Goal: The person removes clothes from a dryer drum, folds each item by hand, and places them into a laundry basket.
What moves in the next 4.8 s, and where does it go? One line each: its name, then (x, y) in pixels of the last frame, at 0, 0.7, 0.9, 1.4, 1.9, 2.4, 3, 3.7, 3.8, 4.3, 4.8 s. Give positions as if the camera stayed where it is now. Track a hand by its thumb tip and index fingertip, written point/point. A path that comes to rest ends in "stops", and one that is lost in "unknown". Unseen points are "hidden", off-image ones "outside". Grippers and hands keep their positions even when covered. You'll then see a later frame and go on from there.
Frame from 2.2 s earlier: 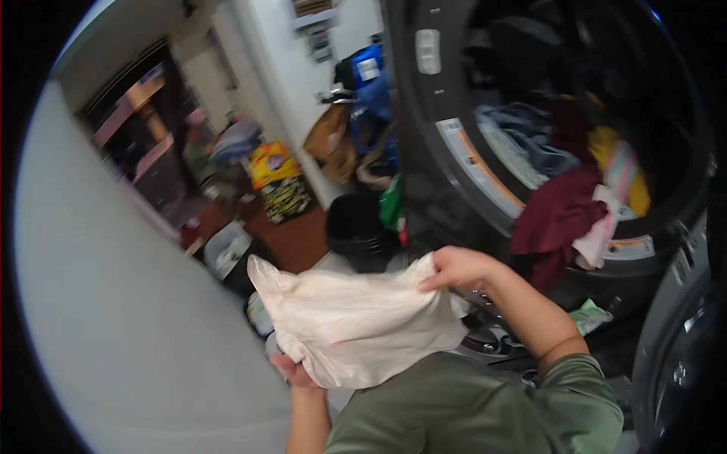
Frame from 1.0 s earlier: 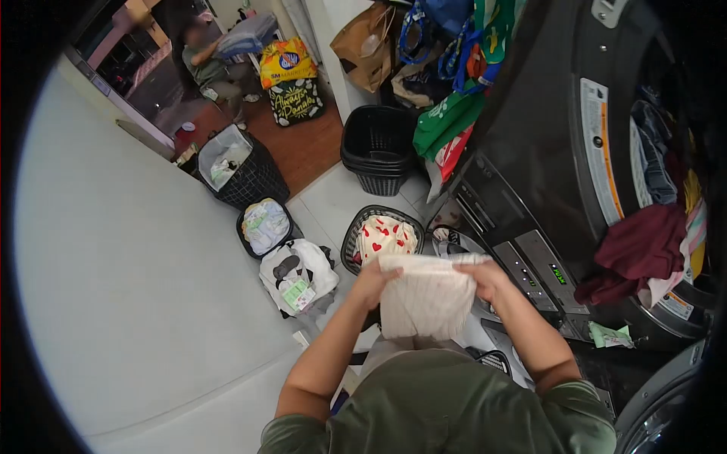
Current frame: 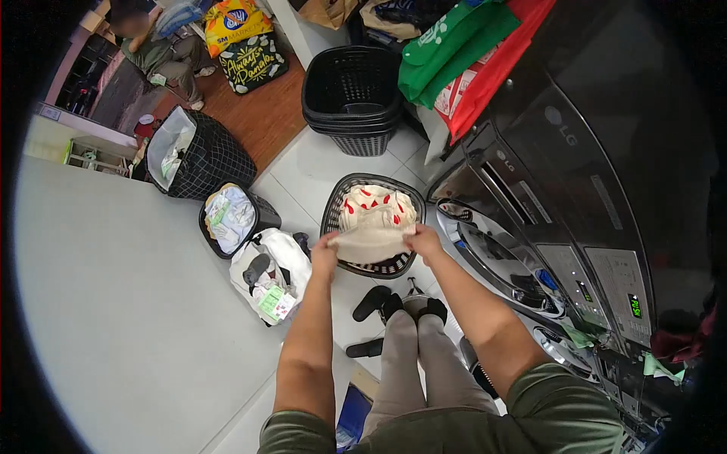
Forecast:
cream cloth: (373, 241) (438, 348) stops
black garment with white trim: hidden hidden hidden hidden hidden outside outside outside outside (480, 403) (395, 302)
left hand: (337, 246)/(337, 236) (355, 356)/(357, 352) (351, 354)/(350, 346) (532, 410)/(540, 375) unknown

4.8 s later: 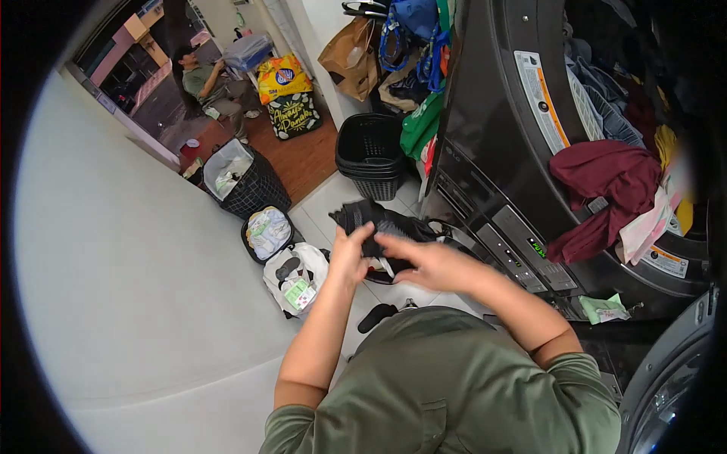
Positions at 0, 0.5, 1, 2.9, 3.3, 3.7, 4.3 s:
off-white crumpled garment: (568, 19) (568, 19) (565, 7) (685, 128) stops
blue plaid shorts: hidden hidden hidden hidden (539, 179) (548, 247) hidden
left hand: (372, 226)/(361, 216) (365, 242)/(368, 244) (375, 276)/(379, 275) (319, 294)/(314, 286) (469, 148)/(514, 151) (546, 233)/(545, 167) (606, 143)/(615, 120)
right hand: (401, 281)/(387, 241) (603, 62)/(595, 58) (574, 10)/(583, 6) unknown

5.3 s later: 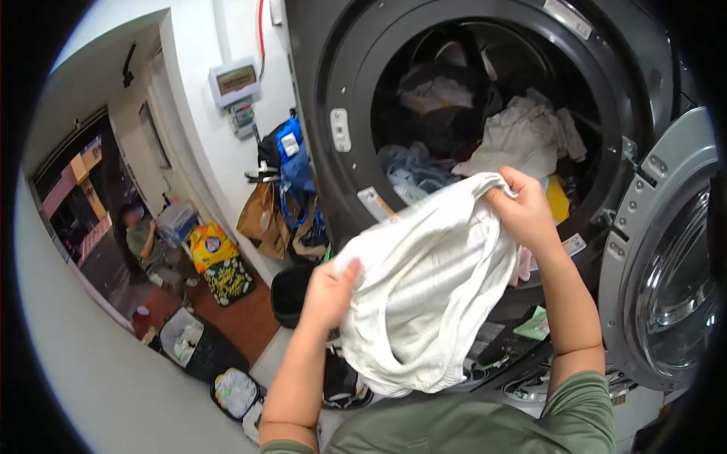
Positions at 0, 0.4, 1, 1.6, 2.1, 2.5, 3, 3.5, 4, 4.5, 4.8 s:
white shirt: (423, 289) (299, 342) (477, 142) (519, 98) stops
white jersey with yellow collar: (445, 91) hidden hidden (446, 92) (449, 85) (465, 325) (382, 342) (327, 358) (298, 351) (397, 397) (360, 373)
left hand: (360, 263)/(364, 263) (226, 330)/(240, 327) (317, 324)/(324, 320) (431, 225)/(431, 198) (423, 222)/(424, 196) (423, 331)/(431, 321) (351, 336)/(280, 263) (270, 336)/(298, 306) (213, 293)/(230, 288) (362, 439)/(380, 411) (264, 370)/(265, 367)
right hand: (487, 190)/(484, 190) (395, 292)/(387, 278) (527, 111)/(553, 88) (444, 105)/(463, 95) (459, 81)/(449, 73) (559, 280)/(553, 248) (449, 290)/(412, 256) (382, 284)/(384, 265) (403, 283)/(395, 275) (451, 421)/(433, 423) (448, 384)/(445, 365)

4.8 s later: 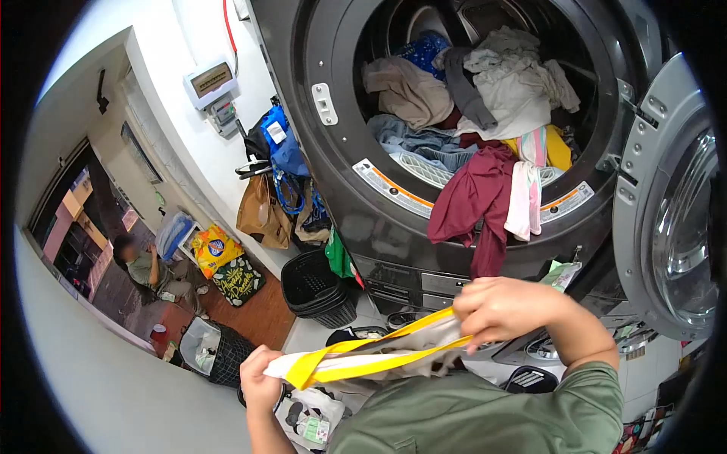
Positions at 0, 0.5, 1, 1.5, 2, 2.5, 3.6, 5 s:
white jersey with yellow collar: (381, 358) (395, 343) (377, 374) (384, 373) (400, 382) (357, 366) stops
beige pants: (409, 93) (409, 93) (409, 93) (409, 93) (409, 93) (409, 93) (395, 268) (322, 328)
left hand: (283, 366)/(283, 363) (340, 399)/(337, 395) (235, 417)/(201, 387) (327, 378)/(327, 363) (340, 363)/(341, 363) (333, 389)/(334, 389) (366, 261)/(385, 255) (290, 290)/(291, 285)
right hand: (475, 354)/(470, 333) (458, 318)/(447, 321) (440, 310)/(452, 253) (336, 321)/(326, 301) (369, 349)/(371, 334) (347, 296)/(339, 285) (389, 420)/(385, 407) (308, 297)/(298, 258)

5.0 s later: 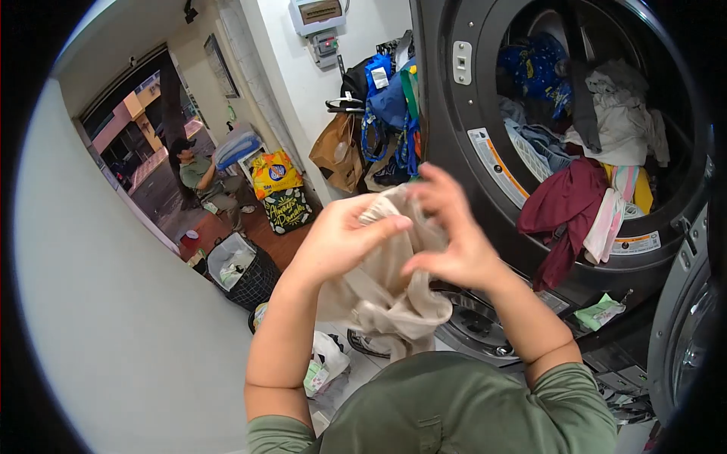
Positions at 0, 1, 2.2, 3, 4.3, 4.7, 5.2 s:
beige pants: (386, 278) (415, 228) (410, 357) (374, 315) (408, 324) stops
gray garment: (546, 109) (546, 109) (546, 109) (546, 109) (546, 109) (540, 79) (490, 321)
left hand: (402, 224)/(401, 220) (235, 211)/(237, 208) (402, 359)/(409, 357) (368, 417)/(365, 417) (393, 365)/(390, 352) (447, 340)/(454, 327) (490, 299)/(525, 256)
right hand: (415, 239)/(419, 195) (529, 139)/(536, 154) (421, 361)/(409, 350) (381, 319)/(381, 315) (565, 61)/(565, 64) (555, 69)/(558, 64) (507, 302)/(497, 276)

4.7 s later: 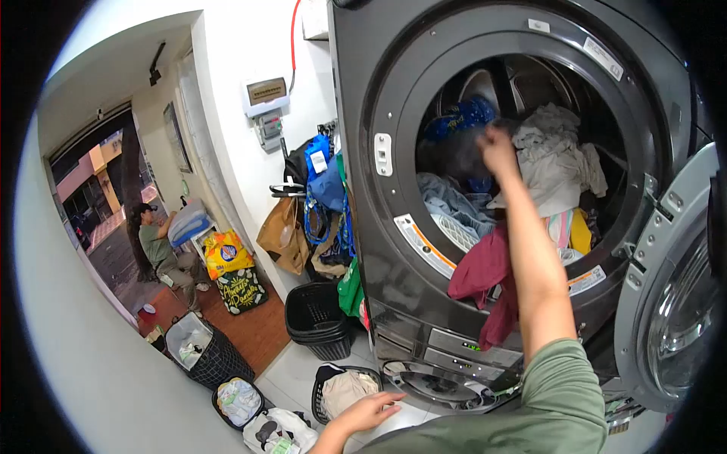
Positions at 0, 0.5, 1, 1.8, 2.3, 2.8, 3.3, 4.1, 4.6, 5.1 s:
gray garment: (460, 155) (428, 394) (421, 398) (378, 379) (351, 384) (359, 373) (356, 352) (366, 409) (347, 406) hidden
left hand: (399, 410)/(404, 397) (411, 380)/(445, 336) (403, 391)/(423, 363) (309, 377)/(293, 367) (275, 367)/(253, 359) (251, 354)/(238, 347) (337, 372)/(325, 342) (346, 417)/(349, 413) (341, 394)/(356, 401) (378, 362)/(385, 355)
right hand: (478, 139)/(481, 132) (438, 375)/(428, 352) (420, 390)/(424, 358) (457, 400)/(462, 373) (438, 388)/(435, 370) (442, 355)/(454, 330) (373, 372)/(376, 314) (395, 396)/(388, 393) (367, 425)/(355, 396) (520, 264)/(509, 231)

